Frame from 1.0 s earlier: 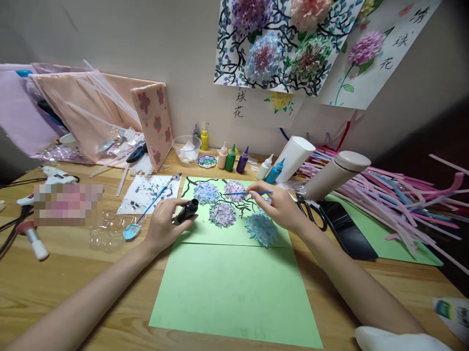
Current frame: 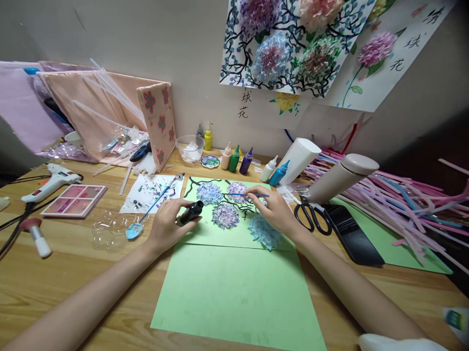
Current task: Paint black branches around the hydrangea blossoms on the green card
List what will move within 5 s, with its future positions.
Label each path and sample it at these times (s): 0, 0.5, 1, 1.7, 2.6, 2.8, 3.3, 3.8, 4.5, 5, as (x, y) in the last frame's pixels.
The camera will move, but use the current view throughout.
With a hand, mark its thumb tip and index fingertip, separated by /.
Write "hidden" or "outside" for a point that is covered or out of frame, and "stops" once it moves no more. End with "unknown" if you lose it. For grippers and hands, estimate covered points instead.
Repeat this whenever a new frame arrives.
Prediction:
small black paint bottle: (191, 213) (191, 212) (191, 212) (192, 213) (192, 213) (192, 213) (184, 204) (175, 200) (167, 197) (169, 196)
thin blue paintbrush: (246, 195) (246, 195) (247, 196) (247, 196) (248, 204) (248, 202) (300, 175) (240, 153) (215, 170) (210, 175)
left hand: (196, 217)/(192, 205) (196, 217)/(192, 205) (196, 217)/(192, 205) (196, 217)/(193, 205) (197, 218)/(192, 206) (197, 218)/(193, 206) (188, 209)/(184, 196) (179, 204)/(173, 193) (172, 199)/(167, 192) (175, 200)/(169, 191)
right hand: (251, 195)/(242, 194) (251, 194)/(246, 195) (253, 194)/(247, 196) (252, 195)/(247, 197) (246, 205)/(239, 206) (249, 203)/(242, 204) (302, 171)/(283, 177) (245, 144)/(237, 152) (217, 167)/(213, 173) (213, 171)/(208, 176)

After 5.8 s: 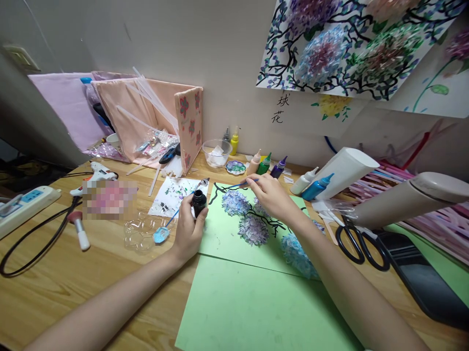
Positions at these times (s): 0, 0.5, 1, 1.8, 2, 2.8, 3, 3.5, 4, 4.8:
thin blue paintbrush: (245, 182) (251, 175) (247, 181) (248, 183) (249, 182) (248, 179) (251, 179) (252, 180) (257, 176) (260, 178)
right hand: (247, 179)/(240, 186) (257, 170)/(247, 176) (255, 176)/(246, 181) (255, 177)/(246, 184) (255, 177)/(246, 184) (252, 176)/(244, 181) (252, 176)/(245, 183) (254, 176)/(248, 186) (265, 165)/(255, 174) (263, 171)/(257, 181)

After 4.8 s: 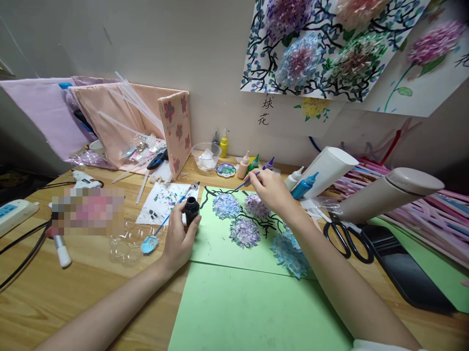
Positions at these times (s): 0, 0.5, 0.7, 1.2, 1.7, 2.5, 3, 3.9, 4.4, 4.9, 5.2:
small black paint bottle: (191, 211) (195, 214) (198, 216) (201, 218) (201, 218) (203, 221) stops
thin blue paintbrush: (248, 180) (261, 166) (259, 186) (247, 202) (235, 206) (251, 201) (260, 188) (244, 183) (247, 183) (252, 183) (247, 178)
left hand: (197, 216)/(189, 203) (202, 219)/(198, 207) (203, 220)/(200, 209) (204, 222)/(203, 211) (205, 222)/(203, 210) (209, 225)/(207, 212) stops
right hand: (250, 174)/(246, 184) (276, 156)/(262, 167) (277, 169)/(260, 183) (252, 197)/(241, 205) (237, 203)/(230, 211) (259, 198)/(245, 201) (274, 178)/(258, 186) (248, 177)/(245, 184) (251, 176)/(248, 185) (256, 172)/(252, 183) (253, 170)/(247, 178)

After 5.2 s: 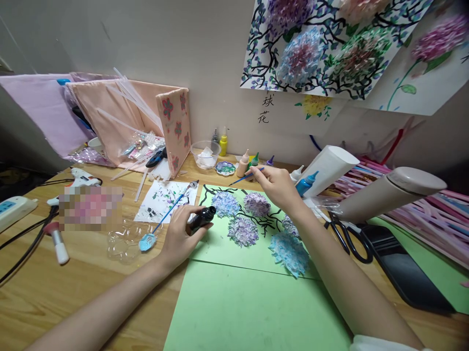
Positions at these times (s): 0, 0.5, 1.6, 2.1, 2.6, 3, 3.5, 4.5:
small black paint bottle: (201, 219) (201, 220) (201, 220) (201, 220) (201, 220) (202, 219) (202, 220) (209, 230)
thin blue paintbrush: (246, 176) (245, 179) (251, 177) (254, 178) (262, 169) (261, 192) (247, 200) (220, 190)
left hand: (208, 223)/(205, 210) (208, 223)/(205, 210) (208, 223)/(205, 210) (208, 224)/(205, 210) (208, 223)/(205, 210) (207, 223)/(205, 210) (205, 223)/(206, 212) (215, 237)/(215, 219)
right hand: (252, 168)/(246, 177) (249, 171)/(244, 180) (256, 166)/(253, 179) (256, 169)/(254, 182) (275, 154)/(261, 169) (279, 171)/(256, 192) (257, 187)/(247, 208) (229, 188)/(223, 190)

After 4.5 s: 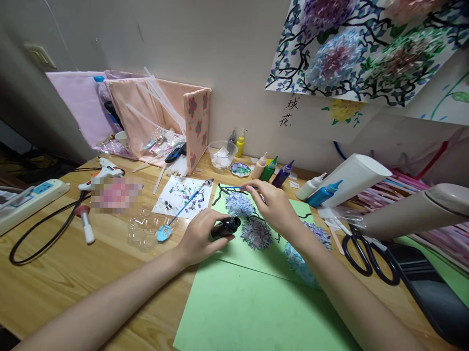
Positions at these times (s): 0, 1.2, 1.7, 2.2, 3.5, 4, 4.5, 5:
right hand: (248, 188)/(242, 190) (251, 185)/(245, 190) (252, 185)/(247, 190) (252, 184)/(246, 190) (242, 194)/(236, 198) (248, 188)/(240, 194) stops

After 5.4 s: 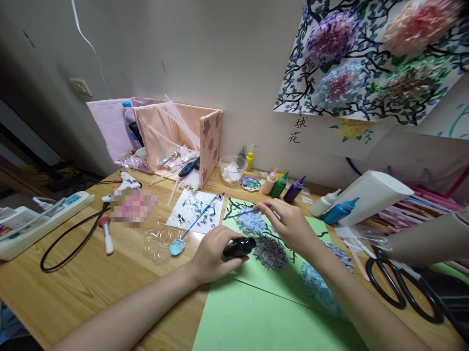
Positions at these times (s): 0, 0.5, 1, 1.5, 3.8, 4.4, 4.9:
small black paint bottle: (239, 248) (239, 246) (238, 245) (239, 246) (229, 232) (230, 233) (210, 191)
thin blue paintbrush: (248, 211) (248, 210) (248, 209) (244, 211) (307, 284) (290, 282) (404, 231)
left hand: (244, 257)/(244, 238) (244, 257)/(243, 238) (244, 256)/(244, 238) (243, 256)/(244, 237) (230, 235)/(234, 225) (227, 236)/(235, 227) (219, 193)/(212, 186)
right hand: (260, 206)/(254, 211) (260, 206)/(255, 211) (261, 206)/(256, 210) (258, 209)/(251, 211) outside (324, 314)/(308, 320) outside/(422, 261)

